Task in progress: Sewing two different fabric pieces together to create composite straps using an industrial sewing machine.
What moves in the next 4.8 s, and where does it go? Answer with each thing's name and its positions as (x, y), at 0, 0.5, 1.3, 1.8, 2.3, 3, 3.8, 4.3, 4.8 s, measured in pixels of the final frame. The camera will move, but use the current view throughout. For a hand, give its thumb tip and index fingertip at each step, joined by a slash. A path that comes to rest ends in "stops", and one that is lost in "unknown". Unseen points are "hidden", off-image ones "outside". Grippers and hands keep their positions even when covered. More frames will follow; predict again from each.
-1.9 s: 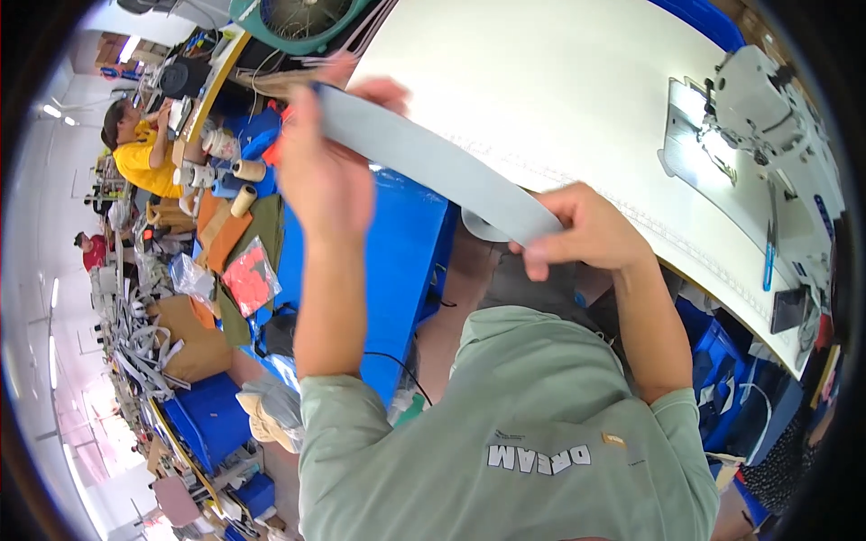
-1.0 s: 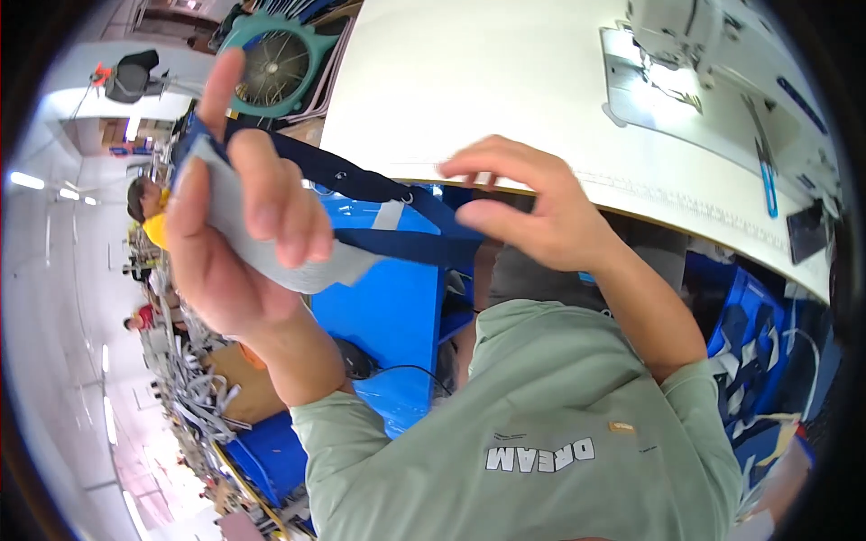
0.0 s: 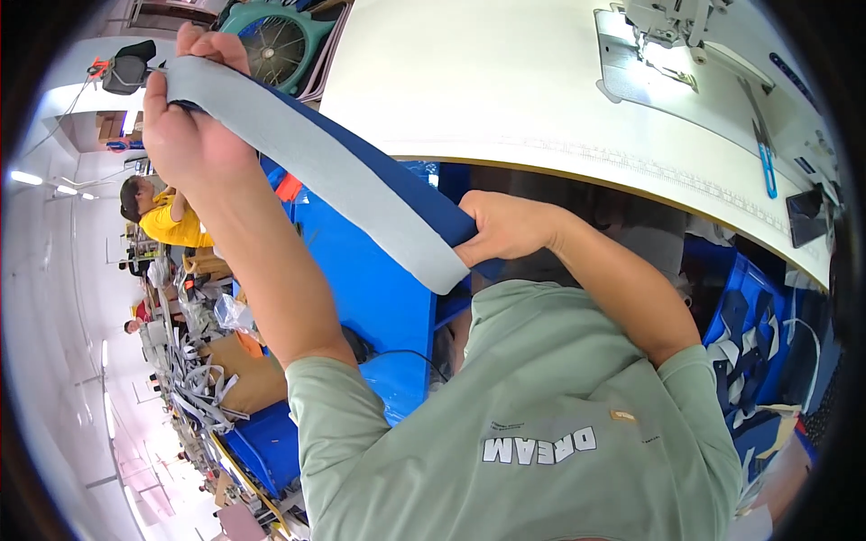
grey and navy fabric strap: (338, 176) (357, 146) (400, 146) (357, 170) (326, 201) (594, 122) (624, 143) (625, 143) (634, 142)
left hand: (155, 76)/(185, 26) (170, 26)/outside (191, 94)/(219, 46) (193, 127)/(211, 89) (260, 158)/(290, 119) (586, 33)/(584, 50) (611, 65)/(598, 71) (614, 68)/(599, 70) (633, 65)/(622, 63)
right hand: (450, 271)/(445, 266) (406, 260)/(384, 253) (591, 314)/(570, 303) (535, 270)/(518, 243) (377, 263)/(389, 273) (601, 202)/(579, 223) (632, 229)/(604, 238) (637, 229)/(610, 237) (621, 228)/(611, 239)

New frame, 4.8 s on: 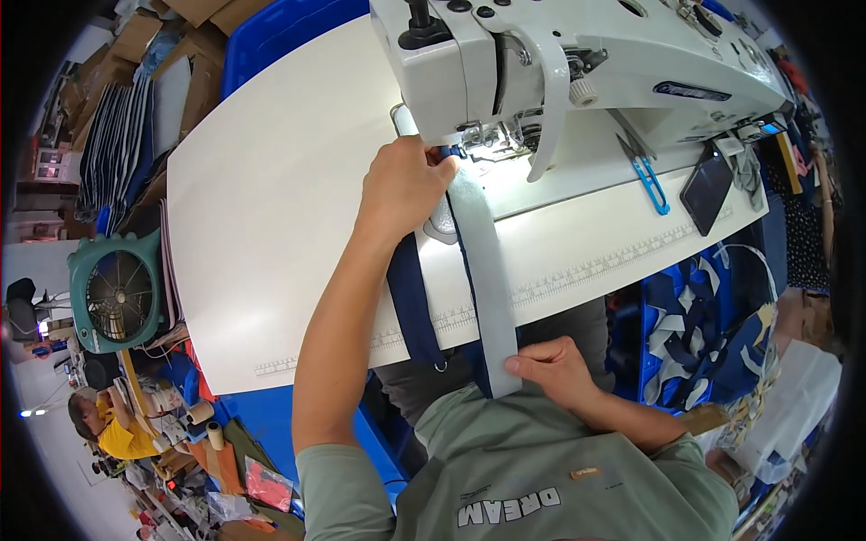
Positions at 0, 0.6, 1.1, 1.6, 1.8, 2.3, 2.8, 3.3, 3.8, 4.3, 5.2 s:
grey and navy fabric strap: (484, 268) (482, 264) (487, 270) (489, 274) (489, 268) (489, 275) (494, 295) (496, 279) (493, 292) (498, 307) (505, 307)
left hand: (450, 168)/(437, 167) (447, 161)/(433, 162) (448, 162)/(429, 158) (468, 201)/(464, 179) (468, 198)/(463, 179) (458, 285)/(461, 273) (468, 216)/(458, 209) (477, 212)/(470, 185) (479, 226)/(470, 207) (493, 398)/(497, 396) (524, 409)/(532, 395)
right hand: (507, 364)/(502, 372) (503, 357)/(500, 365) (508, 349)/(509, 359) (506, 341)/(505, 351) (508, 337)/(506, 345) (518, 354)/(507, 367) (527, 322)/(500, 338) (517, 345)/(514, 353) (515, 345)/(506, 350) (522, 400)/(523, 392) (540, 417)/(542, 411)

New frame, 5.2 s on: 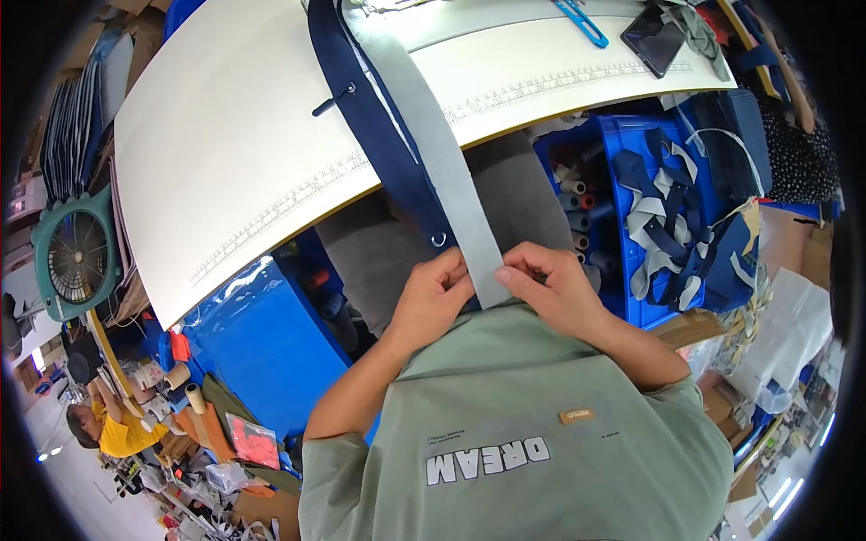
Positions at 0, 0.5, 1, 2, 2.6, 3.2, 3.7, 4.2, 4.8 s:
grey and navy fabric strap: (437, 151) (429, 162) (427, 158) (432, 154) (436, 157) (425, 151) (430, 165) (424, 147) (411, 112)
left hand: (482, 276)/(489, 259) (463, 287)/(476, 273) (456, 291)/(476, 291) (473, 281)/(476, 270) (477, 288)/(478, 295) (472, 287)/(460, 316) (412, 125)/(410, 106) (394, 104)/(393, 84) (396, 77)/(386, 46)
right hand: (502, 283)/(505, 277) (485, 287)/(490, 288) (489, 291)/(493, 286) (507, 298)/(506, 291) (509, 294)/(516, 291) (503, 279)/(492, 270) (500, 282)/(497, 278) (501, 293)/(491, 284) (481, 213)/(464, 201)

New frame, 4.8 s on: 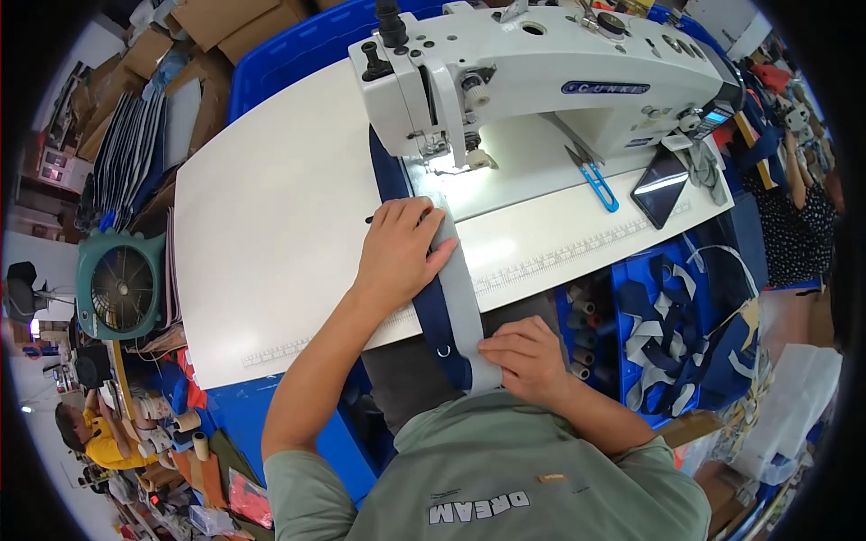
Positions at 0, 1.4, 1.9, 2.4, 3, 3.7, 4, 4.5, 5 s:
grey and navy fabric strap: (456, 277) (453, 248) (470, 304) (455, 280) (455, 275) (454, 272) (460, 310) (461, 304) (450, 256)
left hand: (447, 242)/(442, 214) (456, 342)/(437, 339) (503, 395)/(515, 406) (474, 374)/(472, 386) (468, 345)/(468, 368) (410, 282)/(400, 276) (460, 281)/(460, 268) (448, 287)/(451, 262) (451, 262)/(447, 228)
right hand: (499, 360)/(488, 352) (498, 228)/(477, 219) (503, 318)/(490, 325) (486, 335)/(480, 347) (493, 340)/(491, 342) (495, 364)/(483, 353) (492, 371)/(481, 358) (487, 362)/(478, 350) (483, 325)/(471, 313)

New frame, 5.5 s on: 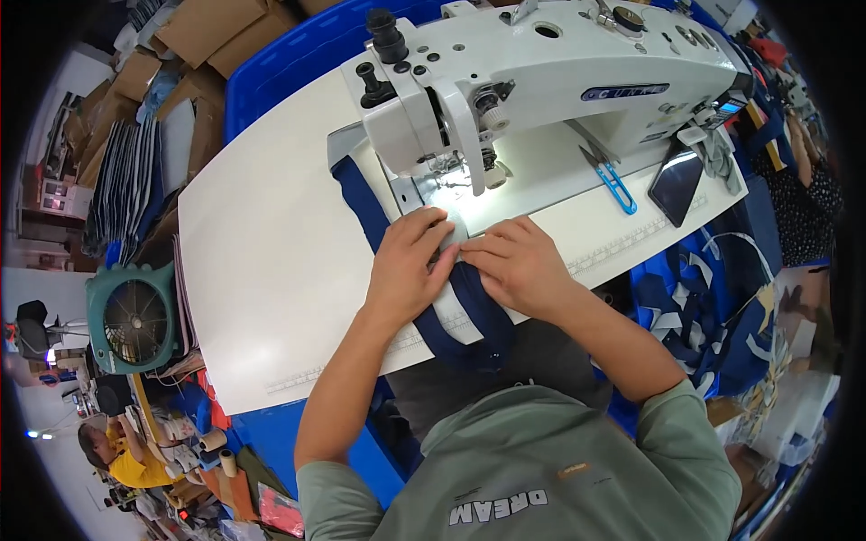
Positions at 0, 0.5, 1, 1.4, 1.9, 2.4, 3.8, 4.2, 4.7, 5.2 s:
grey and navy fabric strap: (464, 277) (459, 264) (457, 266) (451, 240) (452, 229) (414, 414) (277, 426) (421, 300) (453, 298) (460, 290)
left hand: (452, 251)/(449, 229) (447, 239)/(447, 220) (454, 237)/(452, 223) (442, 210)/(437, 194) (438, 186)/(431, 172) (408, 369)/(405, 347) (126, 352)/(130, 309) (359, 172)/(370, 179) (413, 209)/(409, 200) (416, 199)/(391, 200)
right hand: (486, 277)/(472, 260) (485, 294)/(474, 277) (485, 299)/(474, 282) (483, 275)/(472, 260) (482, 248)/(474, 233) (508, 410)/(450, 406) (393, 480)/(397, 473) (474, 404)/(461, 406) (489, 389)/(477, 394) (498, 376)/(481, 395)

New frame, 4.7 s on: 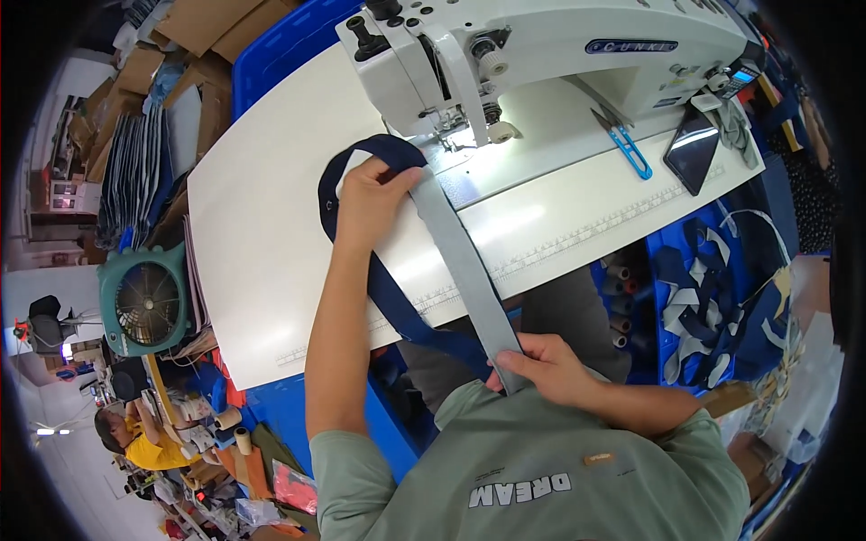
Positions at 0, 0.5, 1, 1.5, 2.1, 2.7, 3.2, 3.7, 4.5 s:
grey and navy fabric strap: (463, 264) (470, 255) (472, 252) (480, 248) (481, 250) (482, 254) (482, 255) (488, 263) (487, 266)
left hand: (420, 174)/(416, 166) (423, 165)/(397, 166) (439, 165)/(416, 183) (443, 159)/(432, 176) (450, 168)/(435, 183) (455, 164)/(430, 180) (453, 167)/(429, 177) (475, 200)/(458, 227) (467, 187)/(451, 217)
right hand: (500, 358)/(489, 364) (510, 345)/(493, 366) (510, 342)/(495, 366) (510, 338)/(495, 360) (510, 339)/(490, 351) (509, 330)/(491, 351) (510, 327)/(491, 346) (513, 346)/(497, 362) (511, 351)/(495, 367)

